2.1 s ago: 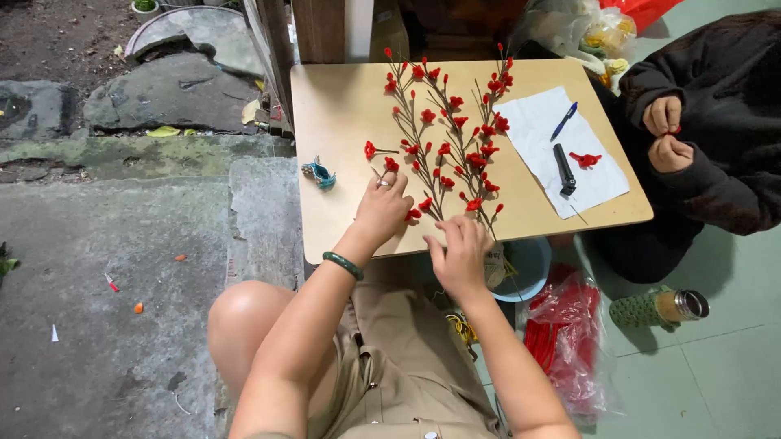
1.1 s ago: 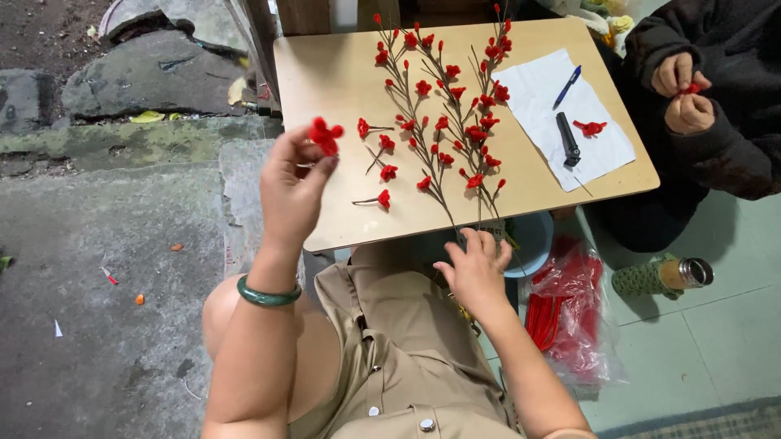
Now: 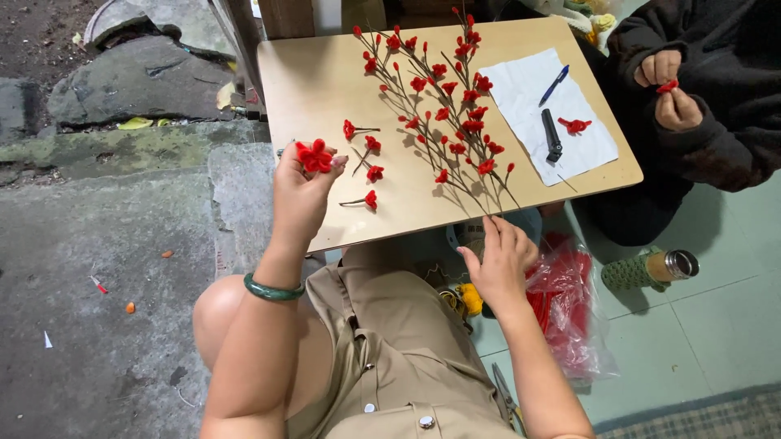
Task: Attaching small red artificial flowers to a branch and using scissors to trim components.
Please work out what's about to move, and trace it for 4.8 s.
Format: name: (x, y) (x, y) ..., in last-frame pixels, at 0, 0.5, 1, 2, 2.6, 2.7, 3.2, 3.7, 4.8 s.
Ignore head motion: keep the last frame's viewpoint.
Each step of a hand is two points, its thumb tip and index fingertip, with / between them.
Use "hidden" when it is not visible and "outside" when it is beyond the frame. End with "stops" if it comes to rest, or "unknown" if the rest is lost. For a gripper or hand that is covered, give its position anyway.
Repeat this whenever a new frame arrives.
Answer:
red flower with open petals: (314, 156) (338, 171) (309, 153) (413, 215) (415, 183) stops
red cupped flower with red stem: (668, 87) (668, 87) (668, 87) (668, 87) (668, 87) (668, 87) (668, 87) (668, 87) (668, 165)
left hand: (343, 162)/(327, 152) (343, 173)/(337, 170) (340, 161)/(321, 148) (422, 233)/(420, 201) (424, 206)/(404, 173) (425, 204)/(403, 171) (427, 209)/(414, 171) (368, 173)/(353, 144) (311, 187)/(299, 169)
right hand: (463, 249)/(487, 221) (449, 386)/(430, 349) unknown

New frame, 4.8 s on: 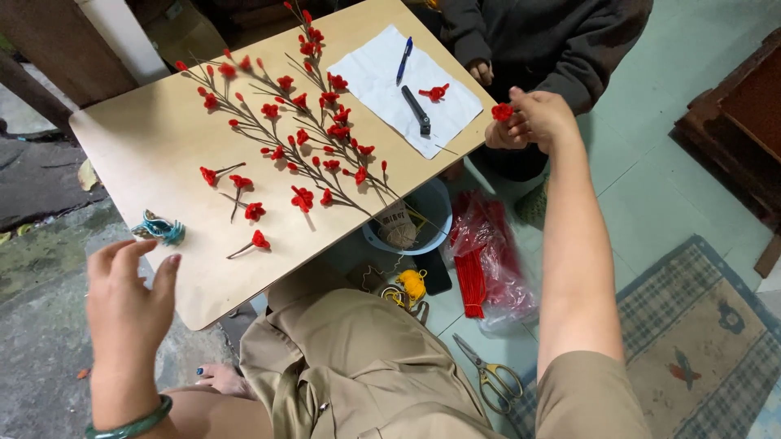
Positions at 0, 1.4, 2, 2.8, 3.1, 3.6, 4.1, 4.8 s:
red cupped flower with red stem: (502, 112) (300, 273) (332, 269) (364, 289) (352, 287) (374, 295) (362, 290) (360, 293)
left hand: (175, 260)/(155, 245) (322, 262)/(322, 255) (339, 268)/(342, 265) (357, 296)/(363, 296) (353, 296)/(356, 292) (370, 300)/(374, 294) (369, 300)/(362, 286) (361, 298)/(359, 293)
right hand: (512, 86)/(509, 110) (337, 249)/(323, 232) (407, 264)/(398, 246) (423, 294)/(421, 290) (440, 294)/(440, 291) (417, 307)/(416, 302) (440, 309)/(444, 306) (415, 293)/(427, 299)

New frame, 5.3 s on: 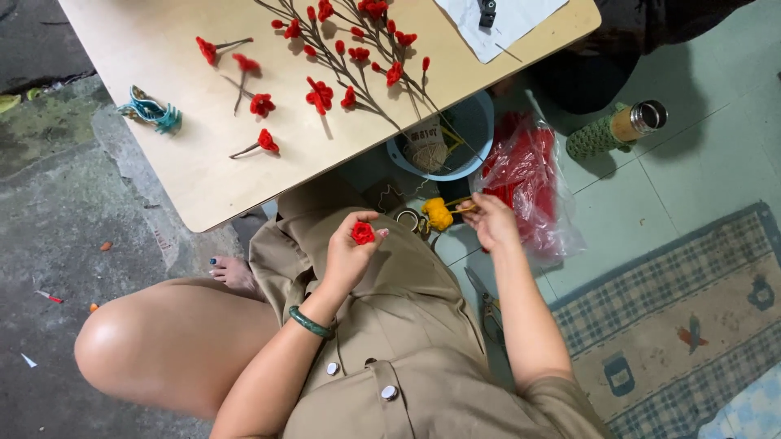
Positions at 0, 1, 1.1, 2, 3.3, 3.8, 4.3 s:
red cupped flower with red stem: (362, 233) (331, 112) stops
small ball of yellow yarn: (437, 213) (433, 212) (436, 213) (460, 211) (467, 224) stops
left hand: (383, 233)/(373, 214) (333, 133)/(317, 117) (334, 130)/(316, 117) (407, 235)/(403, 236) (417, 220)/(415, 222) (416, 223)/(413, 229) (421, 232)/(420, 234)
right hand: (474, 194)/(477, 196) (532, 190)/(505, 177) (536, 191)/(507, 179) (550, 195)/(535, 195) (409, 242)/(411, 243) (420, 236)/(421, 232) (423, 230)/(425, 243)

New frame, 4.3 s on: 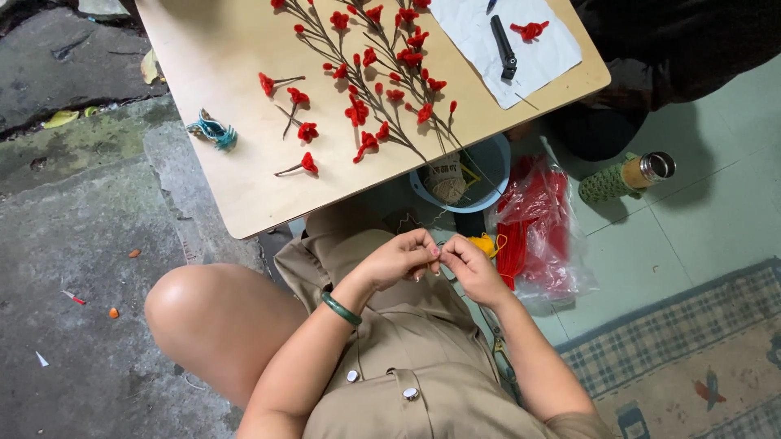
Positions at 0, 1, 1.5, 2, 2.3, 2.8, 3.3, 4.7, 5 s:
thin wire with yellow yarn tuft: hidden (436, 245) (432, 250) (430, 250) (434, 252) (443, 254) (438, 256) (442, 258) (445, 266)
left hand: (438, 254)/(437, 256) (432, 245)/(436, 222) (427, 247)/(432, 230) (427, 255)/(430, 232) (430, 257)/(434, 232) (439, 266)/(444, 237) (435, 247)/(433, 258) (437, 255)/(440, 254) (443, 267)/(442, 264)
right hand: (440, 253)/(441, 264) (444, 247)/(443, 251) (438, 252)/(435, 249) (439, 256)/(434, 251) (439, 255)/(437, 249) (449, 251)/(446, 249) (444, 254)/(440, 248) (445, 257)/(439, 260) (447, 261)/(447, 264)

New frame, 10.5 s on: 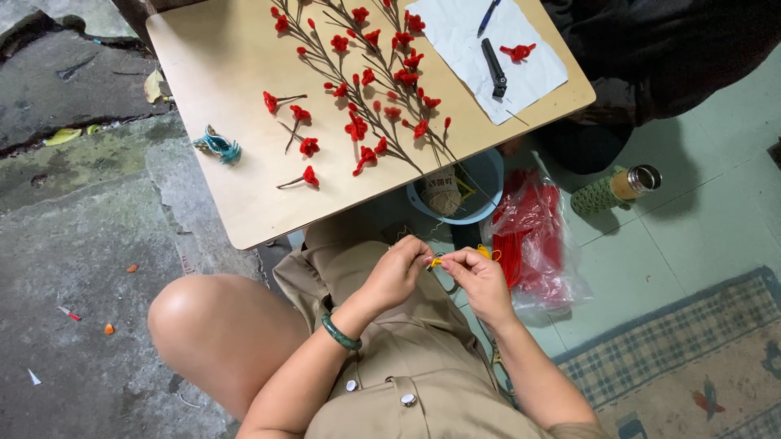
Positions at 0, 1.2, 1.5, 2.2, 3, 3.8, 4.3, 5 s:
thin wire with yellow yarn tuft: (436, 262) (447, 261) (442, 264) (432, 257) (434, 253) (421, 230) (427, 236) (440, 253)
gold-handled scissors: (495, 354) (495, 354) (495, 354) (498, 352) (500, 352) (472, 306) (444, 285) (483, 291)
left hand: (430, 258)/(429, 261) (414, 269)/(425, 235) (441, 278)/(442, 266) (439, 265)/(439, 257) (437, 255)/(438, 235) (420, 227)/(417, 228) (427, 234)/(424, 236) (445, 262)/(441, 262)
right hand: (441, 262)/(438, 261) (457, 252)/(452, 257) (455, 255)/(448, 261) (440, 266)/(438, 264) (504, 381)/(513, 363) (484, 315)/(462, 337) (459, 292)/(433, 314) (473, 298)/(465, 318)

